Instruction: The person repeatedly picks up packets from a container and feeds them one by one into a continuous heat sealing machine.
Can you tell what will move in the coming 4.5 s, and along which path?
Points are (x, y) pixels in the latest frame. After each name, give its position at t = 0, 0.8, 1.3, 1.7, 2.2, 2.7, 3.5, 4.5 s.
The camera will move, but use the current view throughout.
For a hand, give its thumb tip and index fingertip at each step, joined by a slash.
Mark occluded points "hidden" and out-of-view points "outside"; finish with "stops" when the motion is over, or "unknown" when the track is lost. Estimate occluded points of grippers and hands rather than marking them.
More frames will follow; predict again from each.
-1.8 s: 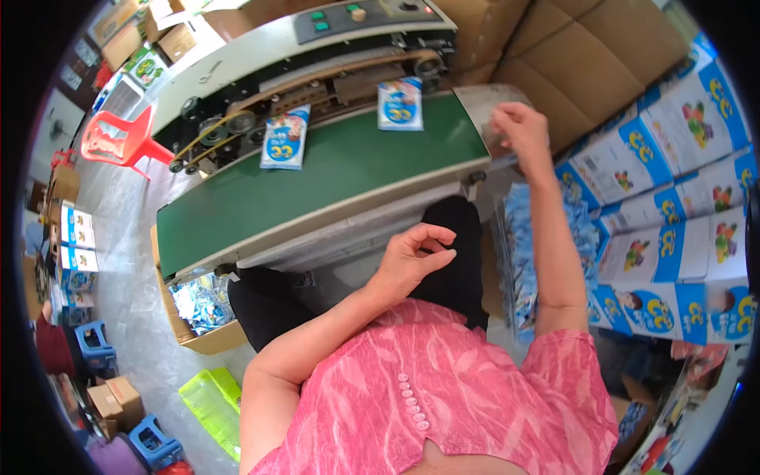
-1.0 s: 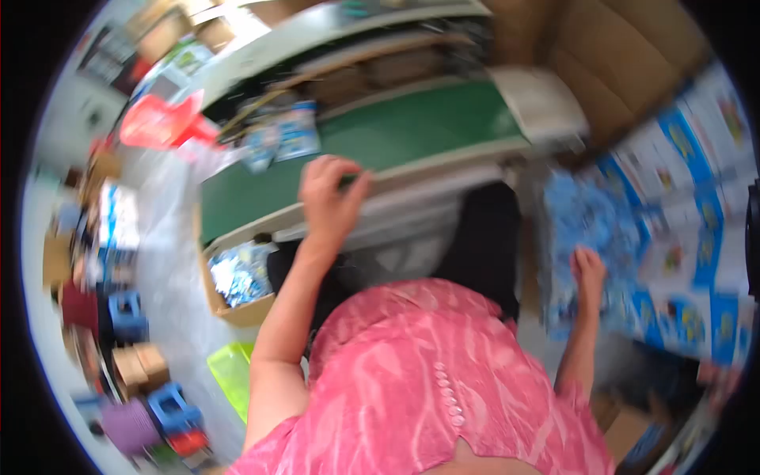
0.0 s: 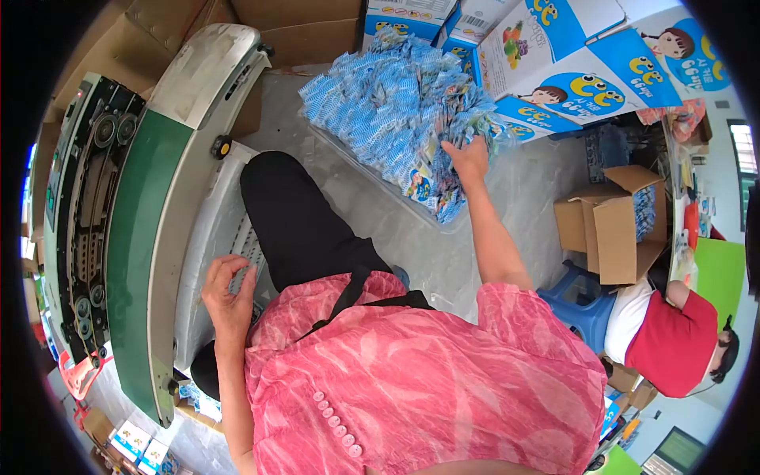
bunch of blue-and-white packets: (468, 131) (480, 142) (309, 222) (250, 280) (208, 269) (143, 300) (110, 302) (101, 284)
blue-and-white packet: hidden hidden hidden hidden (277, 256) (144, 115) (77, 253) (77, 253)
blue-and-white packet: hidden hidden hidden hidden hidden hidden (113, 276) (90, 205)
left hand: (249, 270)/(244, 265) (291, 242)/(288, 232) (333, 265)/(321, 207) (277, 303)/(261, 261) (246, 284)/(222, 242) (173, 310)/(144, 281) (127, 305)/(110, 284) (116, 284)/(104, 271)
right hand: (447, 145)/(474, 140) (475, 142)/(477, 138) (309, 218)/(304, 186) (272, 285)/(276, 246) (294, 276)/(298, 263) (165, 123)/(166, 119) (111, 264)/(114, 257) (107, 199)/(110, 191)

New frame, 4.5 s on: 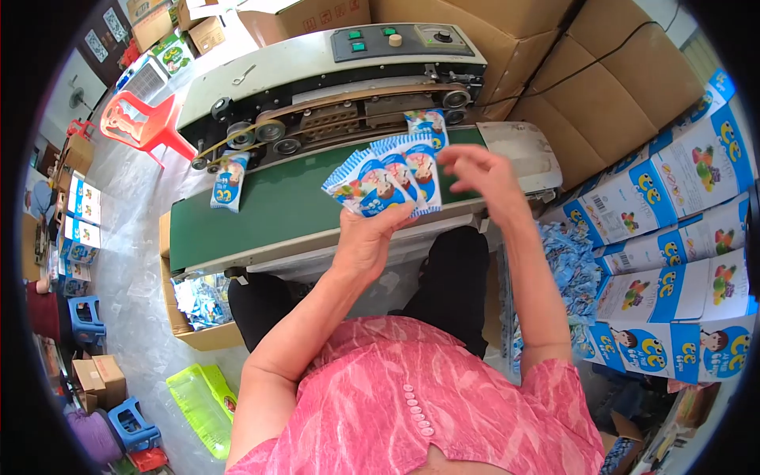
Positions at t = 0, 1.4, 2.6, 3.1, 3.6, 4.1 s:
bunch of blue-and-white packets: (382, 178) (401, 192) (412, 182) hidden hidden hidden
blue-and-white packet: hidden (471, 124) (251, 175) (251, 175) hidden hidden
blue-and-white packet: hidden hidden (455, 128) (293, 201) stops
blue-and-white packet: hidden hidden hidden (491, 141) (432, 142) (432, 142)
left hand: (410, 206)/(396, 178) (424, 198)/(424, 182) (418, 195)/(417, 180) (438, 213)/(434, 199) (454, 261)/(454, 251) (488, 295)/(489, 287)
right hand: (457, 156)/(450, 150) (479, 129)/(476, 132) (465, 126)/(466, 127) (497, 141)/(488, 145) (541, 171)/(536, 172) (577, 342)/(587, 342)

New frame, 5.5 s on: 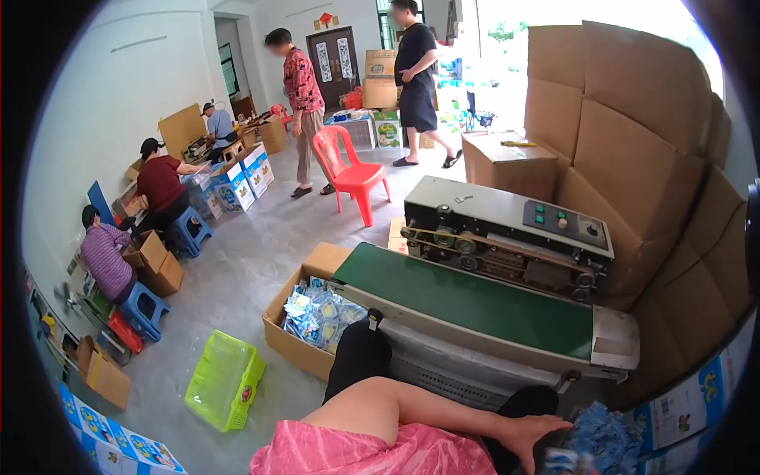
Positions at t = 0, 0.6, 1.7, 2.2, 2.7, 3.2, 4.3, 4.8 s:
bunch of blue-and-white packets: hidden (511, 328) (505, 303) (505, 306) (506, 307) (508, 303) (520, 307) (514, 303)
blue-and-white packet: hidden (543, 342) (552, 292) (552, 292) (552, 292) (552, 292) hidden hidden
blue-and-white packet: hidden hidden hidden (551, 302) (587, 301) (526, 274) (526, 274) hidden
blue-and-white packet: hidden hidden hidden hidden hidden (542, 307) (529, 277) (529, 277)
blue-and-white packet: hidden hidden hidden hidden hidden hidden (550, 311) (573, 298)

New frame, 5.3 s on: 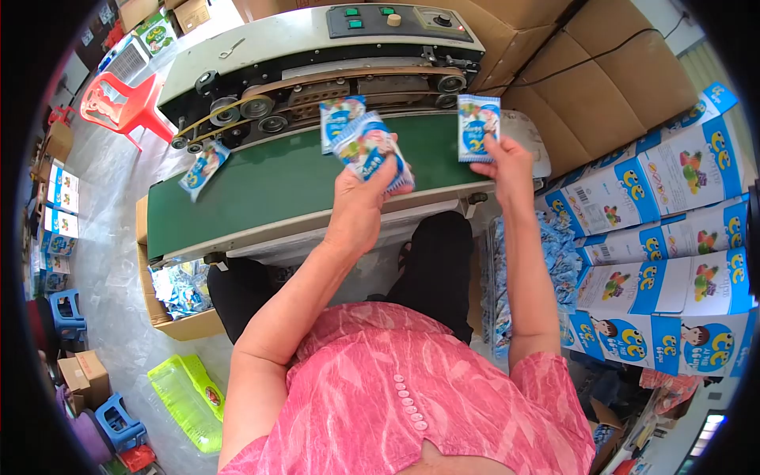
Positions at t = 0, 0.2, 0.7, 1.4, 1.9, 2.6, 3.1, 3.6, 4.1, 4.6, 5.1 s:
bunch of blue-and-white packets: (373, 154) (387, 162) hidden hidden hidden hidden hidden hidden hidden hidden hidden
blue-and-white packet: (479, 127) (469, 113) (243, 135) (243, 135) (243, 135) hidden hidden hidden hidden hidden hidden
blue-and-white packet: hidden hidden (455, 143) (405, 92) (405, 92) (405, 92) hidden hidden hidden hidden hidden
left hand: (391, 157)/(392, 144) (397, 164)/(400, 152) (418, 173)/(418, 154) (324, 237)/(319, 221) (194, 316)/(194, 315) (194, 198)/(191, 191) (200, 274)/(185, 250) (211, 263)/(194, 252) (172, 292)/(156, 303) unknown
right hand: (483, 136)/(475, 136) (478, 117)/(473, 120) (450, 160)/(443, 154) (457, 150)/(458, 143) (426, 258)/(425, 254) (455, 278)/(460, 276) (463, 284)/(471, 273) (494, 282)/(485, 265) (456, 270)/(455, 253) (414, 281)/(419, 277) (478, 286)/(478, 297)

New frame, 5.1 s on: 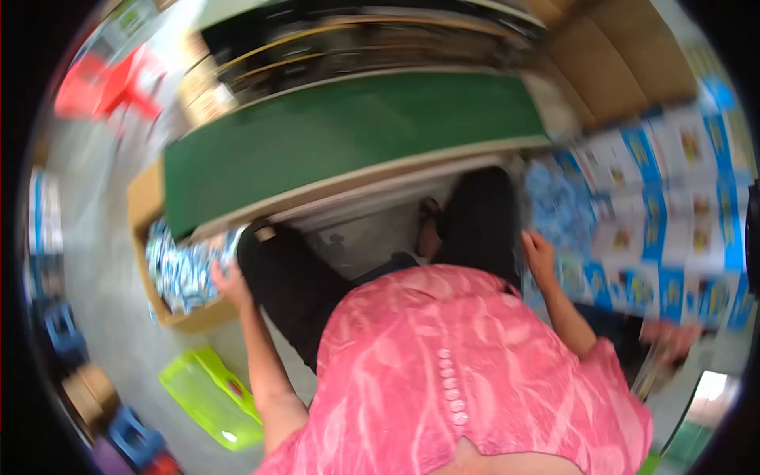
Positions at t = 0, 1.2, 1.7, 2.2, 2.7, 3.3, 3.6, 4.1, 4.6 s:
large bunch of blue-and-white packets: hidden (582, 251) (571, 267) (583, 253) (575, 267) (614, 238) (616, 211) (639, 205) (638, 210)
left hand: (225, 261)/(215, 259) (417, 215)/(423, 207) (462, 213)/(476, 208) (477, 222)/(491, 219) (498, 227)/(511, 226) (605, 248)/(615, 210) (621, 236)/(620, 213) (639, 218)/(639, 204) (635, 228)/(639, 207)
right hand: (526, 234)/(524, 244) (579, 246)/(575, 254) (576, 271)/(575, 270) (584, 248)/(578, 254) (578, 266)/(581, 267) (616, 246)/(613, 230) (616, 220)/(610, 203) (661, 210)/(645, 195) (653, 232)/(651, 213)

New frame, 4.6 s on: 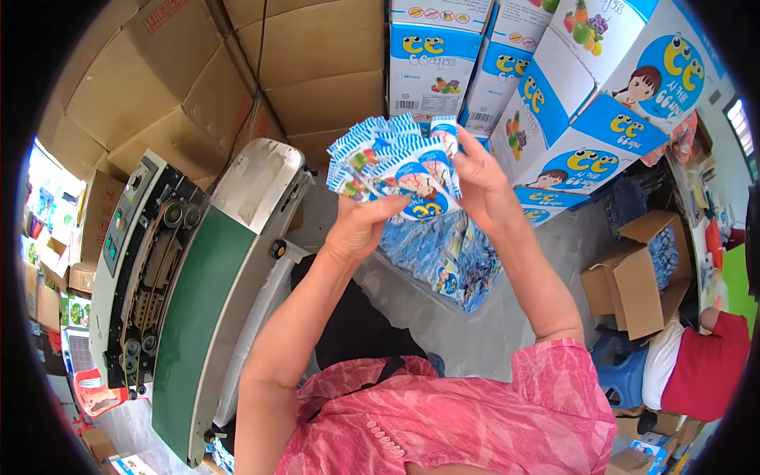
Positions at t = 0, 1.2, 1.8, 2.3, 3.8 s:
large bunch of blue-and-white packets: (394, 166) (300, 163) (195, 331) (185, 354) (159, 336)
blue-and-white packet: (444, 133) (393, 197) (245, 161) (181, 222) (133, 416)
left hand: (405, 200)/(398, 155) (316, 198)/(304, 152) (217, 354)/(197, 322) (206, 377)/(188, 346) (178, 349)/(159, 324)
right hand: (453, 154)/(441, 122) (402, 212)/(395, 201) (282, 166)/(289, 158) (201, 213)/(204, 212) (177, 331)/(164, 300)

